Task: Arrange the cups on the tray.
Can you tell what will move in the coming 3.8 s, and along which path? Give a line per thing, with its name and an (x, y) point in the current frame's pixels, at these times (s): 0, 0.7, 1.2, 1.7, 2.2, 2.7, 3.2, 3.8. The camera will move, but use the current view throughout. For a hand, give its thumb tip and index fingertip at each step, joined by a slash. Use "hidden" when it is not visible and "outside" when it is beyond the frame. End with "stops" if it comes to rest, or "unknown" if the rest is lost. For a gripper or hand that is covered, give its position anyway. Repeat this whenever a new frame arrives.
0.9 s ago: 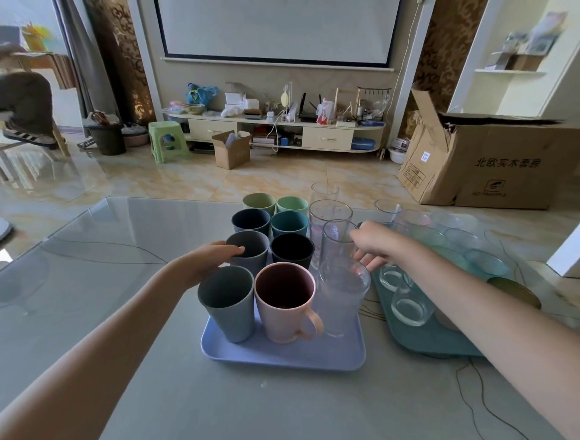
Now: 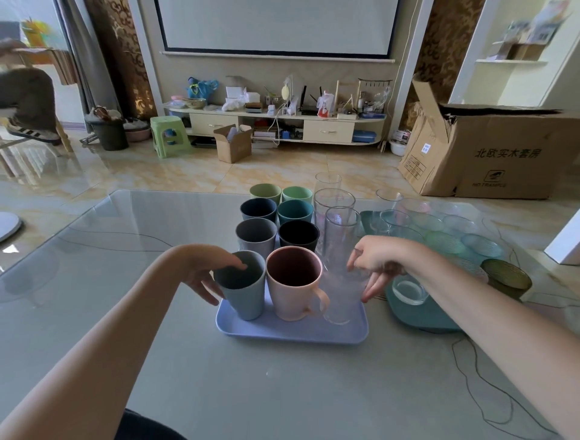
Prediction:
lavender plastic tray: (292, 318) (292, 318) (292, 318) (292, 318) (292, 318) (292, 318) (292, 320) (312, 316)
left hand: (244, 269)/(239, 279) (219, 268)/(227, 279) (225, 268)/(226, 286) (252, 230)/(248, 244) (253, 231)/(240, 252) (231, 217)/(228, 219) (218, 300)/(229, 291) (234, 300)/(248, 293)
right hand: (369, 257)/(350, 262) (295, 279)/(295, 268) (281, 272)/(295, 285) (283, 240)/(294, 252) (282, 238)/(290, 252) (296, 213)/(300, 232) (359, 322)/(372, 334) (384, 319)/(388, 334)

